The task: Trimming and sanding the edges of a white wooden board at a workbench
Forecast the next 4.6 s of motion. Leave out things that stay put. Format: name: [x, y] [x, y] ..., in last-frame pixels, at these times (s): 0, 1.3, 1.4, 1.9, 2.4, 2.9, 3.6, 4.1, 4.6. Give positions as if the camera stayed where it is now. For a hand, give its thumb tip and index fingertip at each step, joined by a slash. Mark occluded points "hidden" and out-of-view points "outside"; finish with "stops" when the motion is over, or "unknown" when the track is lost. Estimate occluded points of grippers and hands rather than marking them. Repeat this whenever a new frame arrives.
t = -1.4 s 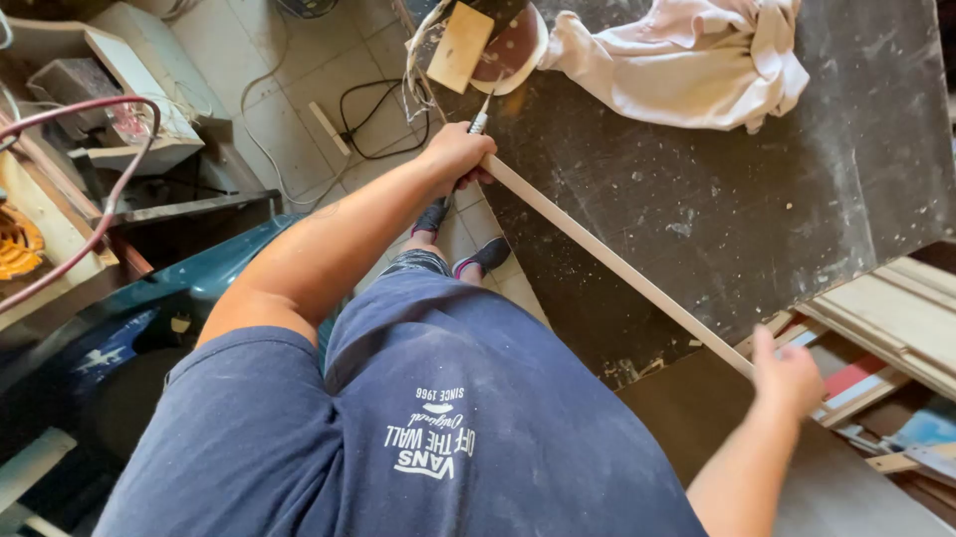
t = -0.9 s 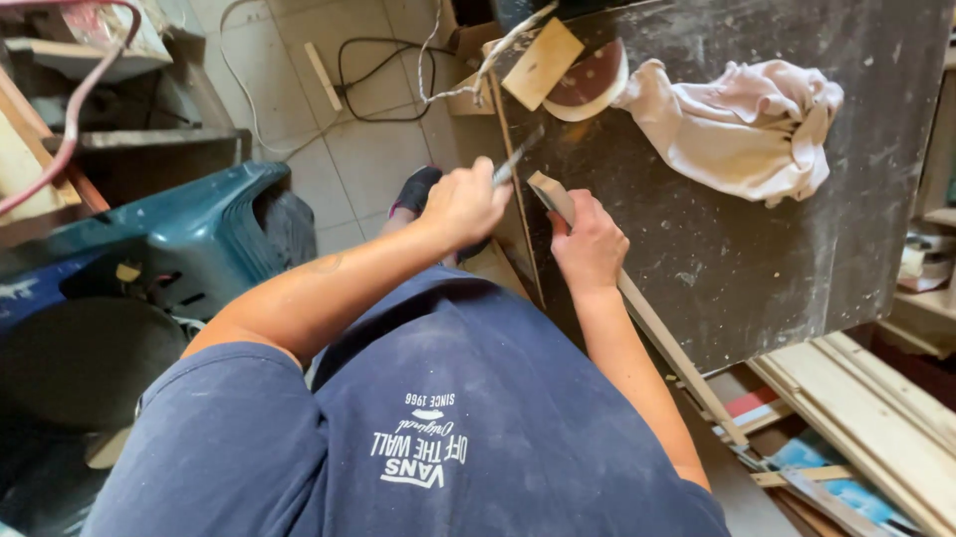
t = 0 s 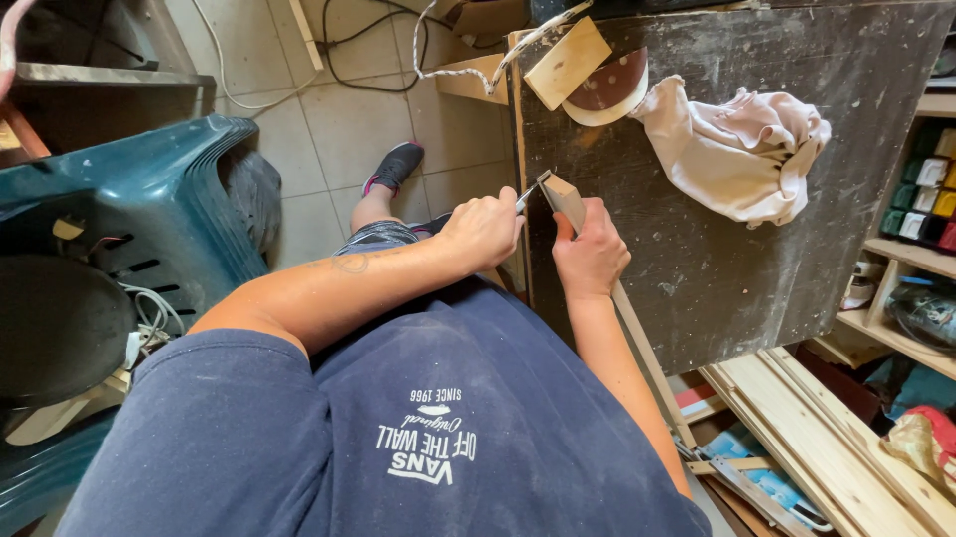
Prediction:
white wooden board: [624, 310] [625, 307] [625, 308] [614, 288] [772, 428] [619, 344] [594, 312] [601, 316] [628, 304]
utility knife: [523, 200] [520, 202] [519, 203] [496, 184] [553, 230] [543, 190] [512, 161] [506, 200] [498, 178]
left hand: [519, 219]/[504, 212] [507, 223]/[499, 222] [508, 225]/[497, 224] [496, 215]/[476, 199] [543, 267]/[534, 254] [549, 220]/[535, 215] [526, 187]/[511, 187] [503, 216]/[485, 215] [498, 196]/[491, 189]
right hand: [558, 215]/[580, 213] [559, 212]/[584, 213] [560, 213]/[582, 212] [605, 298]/[616, 291] [926, 517]/[934, 512] [666, 407]/[651, 413] [654, 382]/[640, 386] [668, 365]/[617, 382] [643, 337]/[655, 308]

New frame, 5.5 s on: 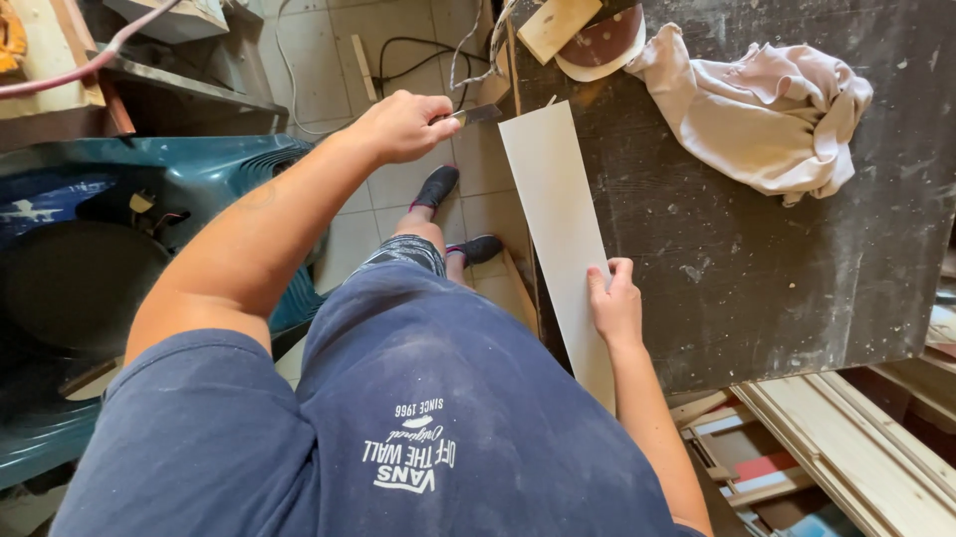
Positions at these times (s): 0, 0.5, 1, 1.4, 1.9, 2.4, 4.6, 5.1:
utility knife: [460, 118] [478, 100] [487, 104] [489, 105] [495, 119] [515, 186] [589, 448] [538, 460]
left hand: [456, 124]/[442, 133] [475, 106]/[458, 110] [483, 107]/[461, 112] [482, 110]/[459, 115] [490, 122]/[470, 128] [510, 193]/[489, 194] [584, 452]/[569, 447] [542, 474]/[524, 463]
right hand: [594, 269]/[607, 270] [574, 254]/[604, 221] [573, 247]/[592, 212] stops

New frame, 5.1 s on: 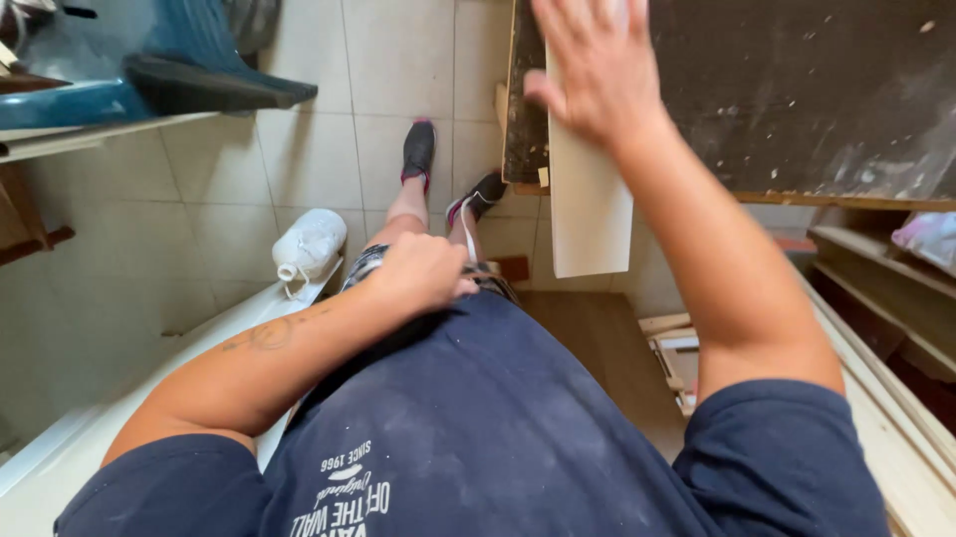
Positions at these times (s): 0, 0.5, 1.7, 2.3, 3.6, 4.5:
white wooden board: hidden [611, 66] outside outside outside outside
utility knife: [475, 272] [478, 202] outside outside outside outside
left hand: [476, 287]/[456, 274] [479, 217]/[478, 196] outside outside outside outside

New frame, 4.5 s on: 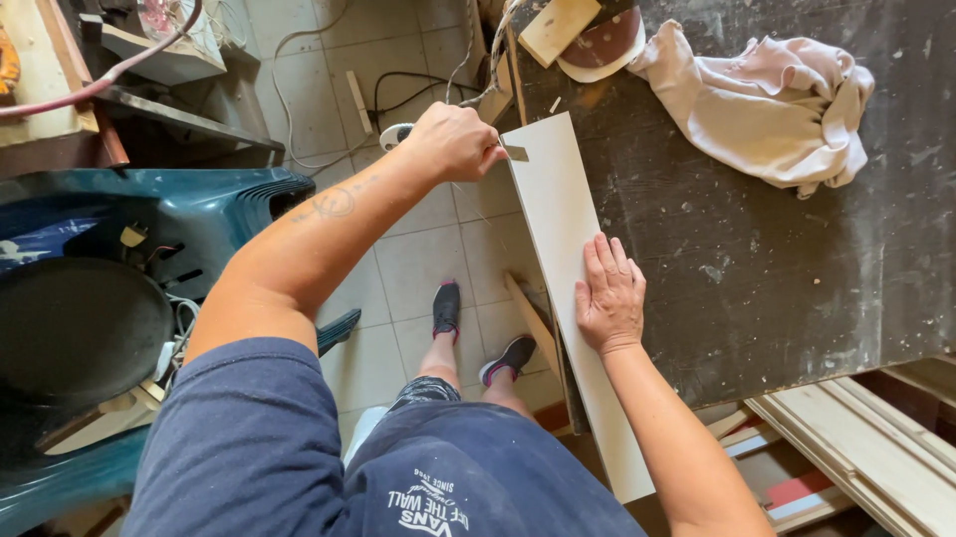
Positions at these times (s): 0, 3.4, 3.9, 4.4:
white wooden board: [575, 291] hidden hidden [607, 427]
utility knife: [500, 149] [565, 406] [599, 482] [548, 475]
left hand: [501, 151]/[481, 153] [569, 415]/[547, 410] [601, 490]/[583, 485] [550, 474]/[526, 479]

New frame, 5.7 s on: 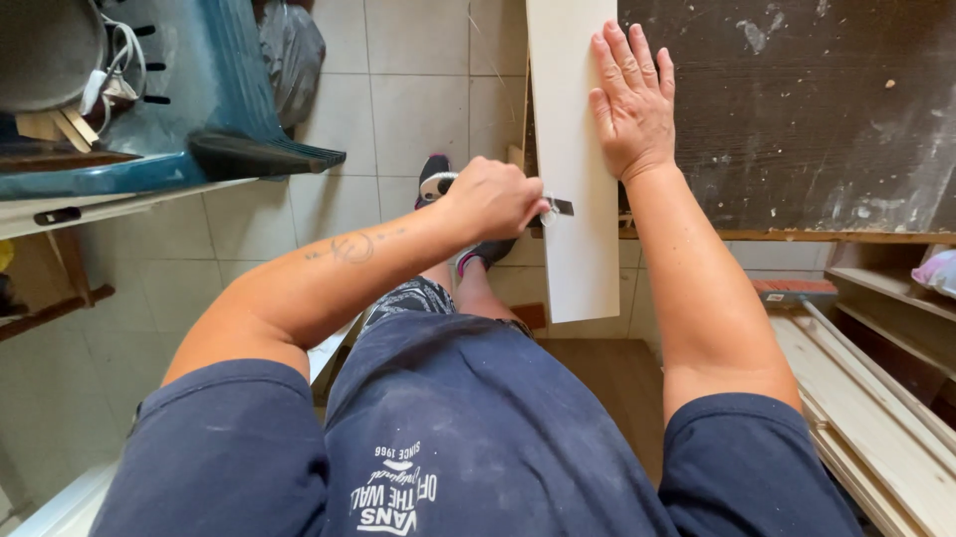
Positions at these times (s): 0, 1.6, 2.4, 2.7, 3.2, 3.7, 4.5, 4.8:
white wooden board: [575, 134] hidden [578, 26] outside outside outside outside outside
utility knife: [544, 204] [549, 313] [401, 114] [360, 4] outside outside outside outside
left hand: [546, 201]/[519, 198] [548, 315]/[527, 309] [411, 134]/[409, 139] [361, 21]/[356, 37] outside outside outside outside

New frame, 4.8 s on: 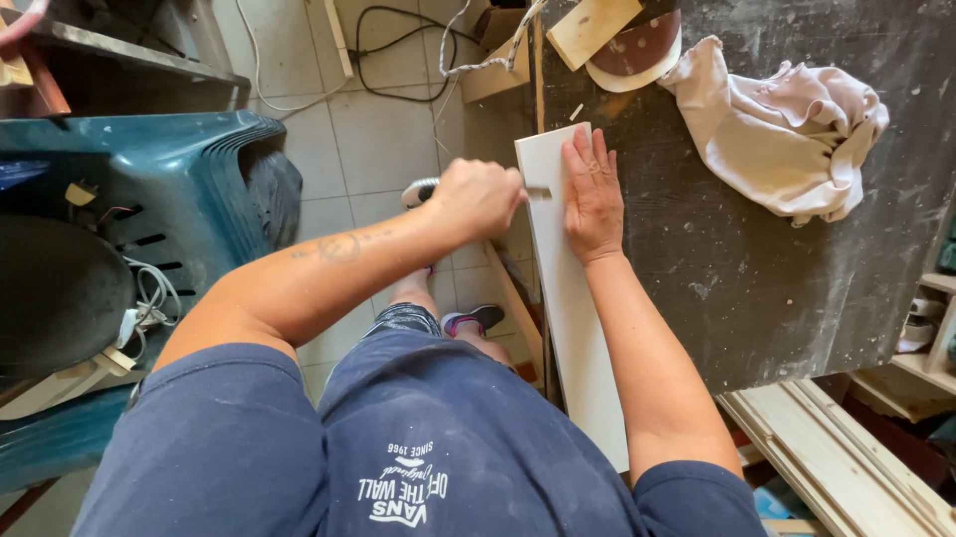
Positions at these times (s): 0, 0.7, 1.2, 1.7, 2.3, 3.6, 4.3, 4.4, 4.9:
white wooden board: [571, 283] [571, 276] [569, 268] [586, 304] [590, 345] [597, 409] [628, 456] [624, 446] [606, 418]
utility knife: [524, 191] [530, 289] [491, 241] [529, 271] [536, 288] [574, 460] [515, 469] [524, 470] [532, 474]
left hand: [519, 185]/[499, 184] [530, 292]/[507, 290] [496, 251]/[472, 255] [532, 277]/[502, 277] [542, 301]/[519, 299] [576, 458]/[555, 452] [517, 477]/[499, 495] [529, 480]/[511, 489] [534, 488]/[518, 485]
right hand: [571, 176]/[563, 141] [567, 178]/[566, 141] [539, 351]/[549, 309] [575, 425]/[585, 392] [601, 388]/[604, 358] [605, 385]/[609, 364] [597, 500]/[597, 467] [592, 484]/[594, 477] [593, 477]/[590, 470]

